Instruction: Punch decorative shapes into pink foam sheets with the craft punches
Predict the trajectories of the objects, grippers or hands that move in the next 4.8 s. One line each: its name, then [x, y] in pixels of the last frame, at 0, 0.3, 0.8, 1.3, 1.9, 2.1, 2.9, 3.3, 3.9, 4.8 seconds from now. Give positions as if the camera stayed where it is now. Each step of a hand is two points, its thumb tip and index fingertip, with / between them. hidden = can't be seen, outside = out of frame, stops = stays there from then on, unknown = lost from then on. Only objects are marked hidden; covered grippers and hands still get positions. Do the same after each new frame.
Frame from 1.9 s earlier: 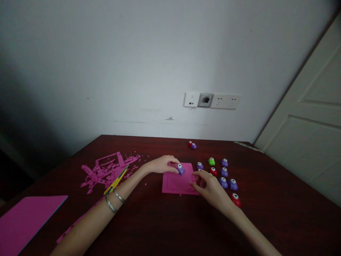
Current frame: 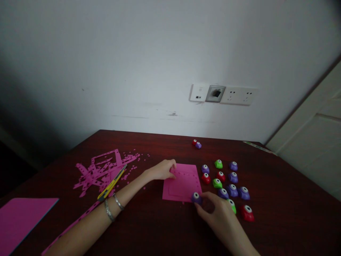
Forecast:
purple craft punch: [197, 198] [198, 199] [202, 195] [202, 193] [203, 194] [204, 194] [198, 196] [193, 197] stops
small pink foam sheet with punched border: [184, 184] [185, 183] [184, 177] [186, 178] [187, 179] [187, 178] [187, 183] stops
left hand: [176, 179]/[176, 171] [176, 177]/[176, 174] [175, 171]/[172, 171] [176, 172]/[173, 173] [177, 172]/[174, 173] [176, 172]/[174, 172] [178, 175]/[175, 175] [177, 178]/[173, 178] [182, 198]/[189, 182] [184, 201]/[189, 182]
right hand: [197, 202]/[197, 202] [199, 203]/[199, 203] [200, 198]/[207, 206] [200, 196]/[206, 204] [201, 196]/[207, 204] [201, 196]/[208, 204] [196, 198]/[201, 204] [193, 200]/[197, 205] [196, 204]/[198, 207] [197, 204]/[193, 198]

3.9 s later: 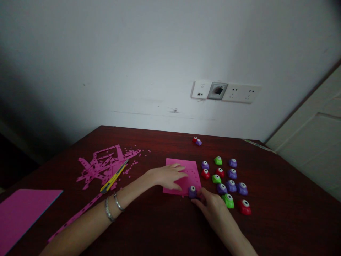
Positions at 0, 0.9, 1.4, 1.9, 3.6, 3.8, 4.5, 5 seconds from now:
left hand: [183, 192]/[190, 177] [184, 195]/[189, 177] [185, 192]/[190, 173] [191, 173]/[184, 182] [200, 194]/[185, 196] [201, 193]/[185, 194] [181, 185]/[182, 181] [180, 184]/[182, 180]
right hand: [196, 198]/[197, 200] [196, 197]/[193, 192] [196, 197]/[194, 191] [193, 185]/[206, 198] [193, 190]/[202, 198] unknown

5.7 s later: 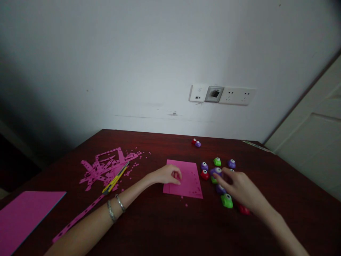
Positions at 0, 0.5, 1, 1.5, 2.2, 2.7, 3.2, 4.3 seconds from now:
purple craft punch: [216, 173] [244, 176] stops
left hand: [180, 185]/[181, 181] [180, 185]/[181, 181] [180, 185]/[181, 181] [180, 185]/[182, 181] [188, 154]/[188, 152] [196, 141]/[193, 143] [197, 142]/[195, 142] [187, 148]/[188, 146]
right hand: [215, 176]/[221, 184] [240, 176]/[246, 183] [241, 172]/[249, 182] [203, 192]/[194, 191] stops

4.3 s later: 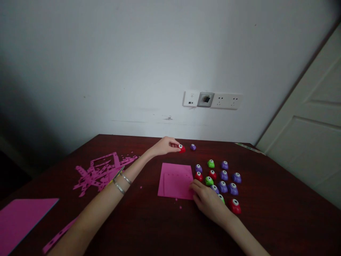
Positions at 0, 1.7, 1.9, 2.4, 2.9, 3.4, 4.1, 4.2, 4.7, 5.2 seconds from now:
red craft punch: [182, 149] [189, 189] [192, 190] [190, 190] [189, 192] [189, 190] [193, 187] [193, 188] [193, 189] [191, 190]
small pink foam sheet with punched border: [178, 185] hidden [179, 185] [179, 184] [179, 181] [178, 172] [182, 174] stops
right hand: [197, 194]/[189, 192] [188, 193]/[189, 190] [191, 194]/[192, 192] [193, 196]/[190, 190] [192, 196]/[189, 192] [190, 194]/[189, 190] stops

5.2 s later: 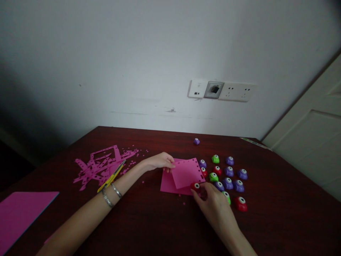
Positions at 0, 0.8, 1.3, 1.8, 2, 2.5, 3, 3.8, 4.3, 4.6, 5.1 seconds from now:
red craft punch: [196, 188] [188, 190] stops
small pink foam sheet with punched border: [188, 173] [185, 179] [184, 177] stops
left hand: [176, 168]/[174, 169] [177, 171]/[175, 172] [179, 186]/[185, 172] [178, 187]/[185, 174] [177, 187]/[186, 175] [177, 187]/[186, 174] [184, 170]/[179, 175] [196, 191]/[181, 195] stops
right hand: [196, 189]/[199, 190] [188, 192]/[193, 195] [195, 196]/[194, 200] [193, 196]/[190, 199] [193, 196]/[190, 198] [193, 196]/[193, 198] [188, 186]/[201, 199] [183, 189]/[197, 195] [190, 190]/[195, 190] stops

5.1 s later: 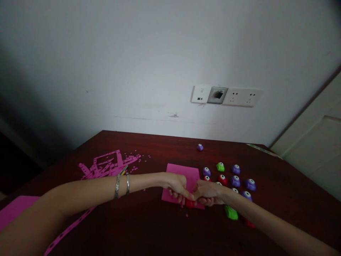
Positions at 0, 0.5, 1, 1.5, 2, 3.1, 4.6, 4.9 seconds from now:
red craft punch: [191, 203] [190, 204] [189, 200] [189, 203] [193, 195] stops
small pink foam sheet with punched border: [189, 183] [189, 183] [187, 186] [187, 187] [190, 181] [191, 179] [193, 178] [194, 178]
left hand: [199, 203]/[183, 204] [185, 192]/[179, 191] [181, 196]/[177, 191] [182, 196]/[177, 191] [175, 166]/[168, 175] [183, 178]/[181, 179] stops
right hand: [193, 200]/[199, 202] [187, 198]/[199, 209] [185, 204]/[196, 209] [188, 205]/[193, 211] [192, 198]/[196, 201] [192, 198]/[197, 202] [194, 195]/[202, 200] [193, 197]/[200, 201]

